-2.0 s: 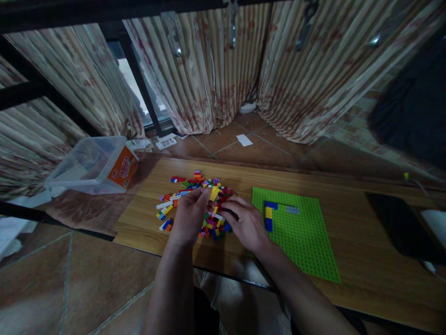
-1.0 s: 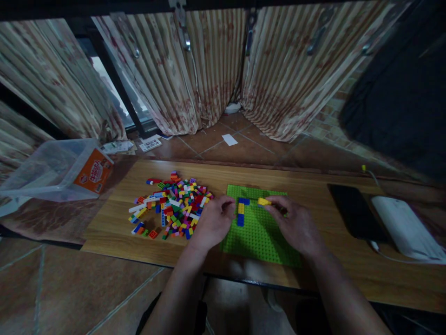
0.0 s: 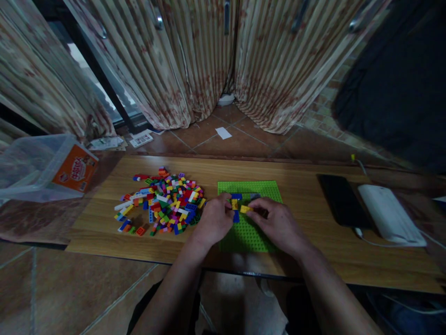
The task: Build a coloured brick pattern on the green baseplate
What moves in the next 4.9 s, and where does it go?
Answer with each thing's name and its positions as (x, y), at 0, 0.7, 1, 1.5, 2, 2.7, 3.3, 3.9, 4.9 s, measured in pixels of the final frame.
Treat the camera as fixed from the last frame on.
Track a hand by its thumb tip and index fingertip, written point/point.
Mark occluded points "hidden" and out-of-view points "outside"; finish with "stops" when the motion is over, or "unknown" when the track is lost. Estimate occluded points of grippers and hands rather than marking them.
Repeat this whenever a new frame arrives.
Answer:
yellow brick: (245, 209) (244, 220) (244, 219) (244, 220) (238, 226) (238, 225) (239, 225) stops
left hand: (231, 212)/(236, 202) (230, 215)/(236, 205) (232, 216)/(237, 206) (228, 214)/(235, 201) (229, 221)/(234, 202) (228, 219)/(233, 202) (232, 220)/(235, 204) stops
right hand: (248, 212)/(246, 212) (250, 222)/(248, 222) (248, 219)/(247, 221) (250, 222)/(247, 223) (244, 228)/(242, 227) (244, 227)/(243, 227) (244, 228)/(244, 228) (270, 207)/(265, 210) (268, 204)/(264, 195)

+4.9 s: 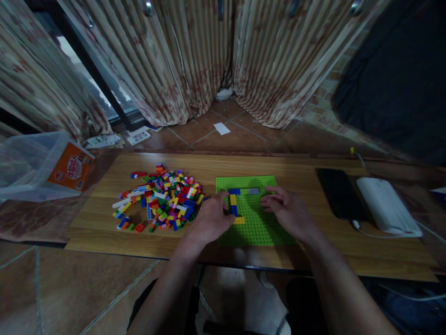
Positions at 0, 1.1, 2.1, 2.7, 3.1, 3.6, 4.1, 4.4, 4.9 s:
yellow brick: (239, 221) (239, 221) (239, 221) (238, 219) (246, 213) (243, 212) (243, 219) (239, 219) (239, 220)
left hand: (230, 217)/(232, 197) (230, 218)/(233, 199) (231, 215)/(233, 199) (227, 209)/(233, 196) (228, 210)/(231, 196) (228, 211)/(231, 196) (226, 207)/(231, 195) (229, 215)/(232, 196) (232, 215)/(232, 201)
right hand: (266, 199)/(261, 190) (232, 219)/(255, 186) (250, 223)/(248, 195) (244, 221)/(241, 218) (250, 215)/(248, 213) (247, 213)/(245, 211) (248, 220)/(245, 219) (244, 221)/(241, 219) (243, 221)/(242, 220)

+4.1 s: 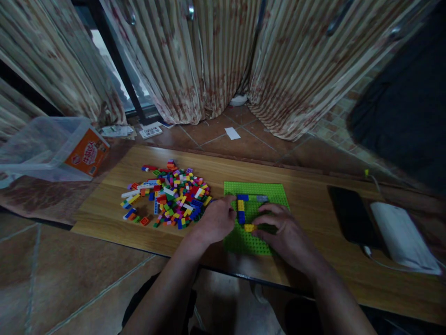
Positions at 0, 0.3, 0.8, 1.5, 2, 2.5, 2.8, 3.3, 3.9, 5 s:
left hand: (233, 212)/(239, 200) (236, 220)/(240, 202) (238, 221)/(239, 207) (236, 221)/(233, 199) (236, 214)/(236, 200) (240, 210)/(243, 200) (236, 213)/(239, 218) (240, 220)/(240, 229) (238, 220)/(242, 228) (193, 220)/(194, 213)
right hand: (254, 229)/(251, 227) (249, 229)/(247, 226) (248, 229)/(247, 227) (247, 230)/(246, 227) (260, 217)/(258, 211) (290, 209)/(286, 209) (270, 210)/(266, 216) (250, 217)/(244, 221) (250, 218)/(244, 223) (262, 202)/(261, 206)

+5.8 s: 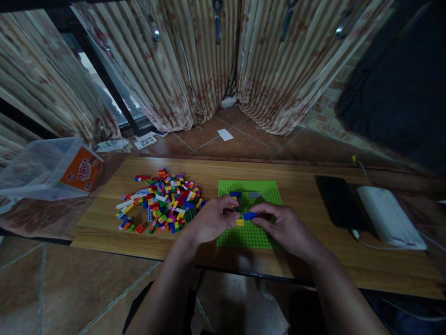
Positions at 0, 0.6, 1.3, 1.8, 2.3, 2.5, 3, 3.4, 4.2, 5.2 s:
dark green brick: hidden hidden hidden hidden hidden hidden (189, 216) (189, 216) (189, 216) (263, 216)
left hand: (240, 217)/(241, 210) (235, 215)/(242, 217) (244, 221)/(250, 223) (244, 222)/(247, 226) (243, 223)/(247, 226) (242, 225)/(247, 223) (226, 208)/(234, 196) (226, 208)/(233, 193) (188, 225)/(192, 214) (260, 212)/(259, 204)
right hand: (253, 220)/(247, 217) (253, 224)/(248, 221) (251, 224)/(248, 222) (251, 225)/(249, 222) (251, 226)/(248, 222) (255, 222)/(253, 215) (280, 206)/(276, 205) (266, 208)/(265, 210) (247, 212)/(247, 216) (262, 221)/(258, 213)

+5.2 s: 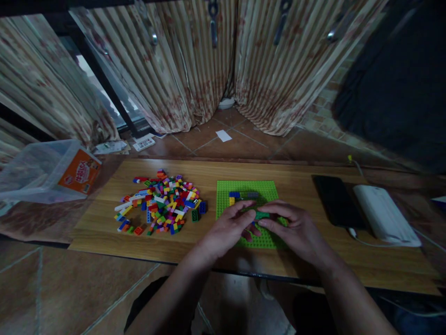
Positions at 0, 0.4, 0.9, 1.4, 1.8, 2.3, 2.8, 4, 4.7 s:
dark green brick: (261, 216) (269, 218) (260, 221) (260, 222) (260, 221) (261, 221) (278, 202) (194, 223) (196, 223)
left hand: (258, 211)/(257, 204) (241, 205)/(242, 203) (240, 208)/(244, 206) (239, 208)/(243, 204) (239, 209)/(243, 205) (239, 208)/(244, 204) (187, 210)/(192, 207) (107, 187)/(114, 192) (64, 196)/(79, 202)
right hand: (260, 221)/(256, 212) (269, 221)/(264, 217) (262, 225)/(256, 221) (262, 226)/(256, 222) (263, 226)/(256, 220) (263, 227)/(259, 222) (278, 207)/(281, 204) (195, 226)/(195, 223) (177, 221)/(174, 219)

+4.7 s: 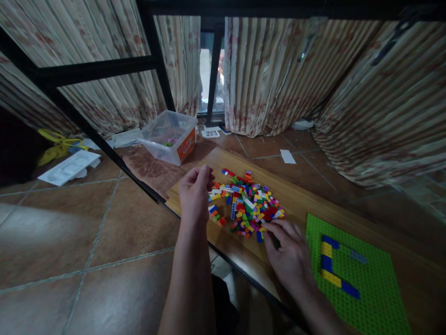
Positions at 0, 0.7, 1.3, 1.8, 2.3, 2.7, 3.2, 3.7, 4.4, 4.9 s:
red brick: hidden hidden (322, 222) (339, 234) (349, 237) (392, 262) (367, 289) (370, 300) (368, 292) (367, 291)
small orange brick: hidden hidden (319, 230) (329, 232) (338, 234) (294, 209) hidden hidden hidden hidden
left hand: (209, 166)/(211, 174) (209, 165)/(208, 171) (335, 227)/(319, 227) (340, 241)/(345, 240) (340, 240)/(346, 238) (295, 216)/(292, 215) (264, 211)/(263, 204) (275, 212)/(273, 201) (329, 254)/(336, 253) (333, 264)/(332, 260)
right hand: (266, 232)/(260, 226) (240, 204)/(238, 206) (328, 229)/(323, 226) (345, 243)/(337, 232) (360, 247)/(347, 236) (405, 267)/(390, 254) (376, 291)/(361, 284) (366, 307)/(363, 293) (368, 296)/(360, 290) (367, 295)/(359, 289)

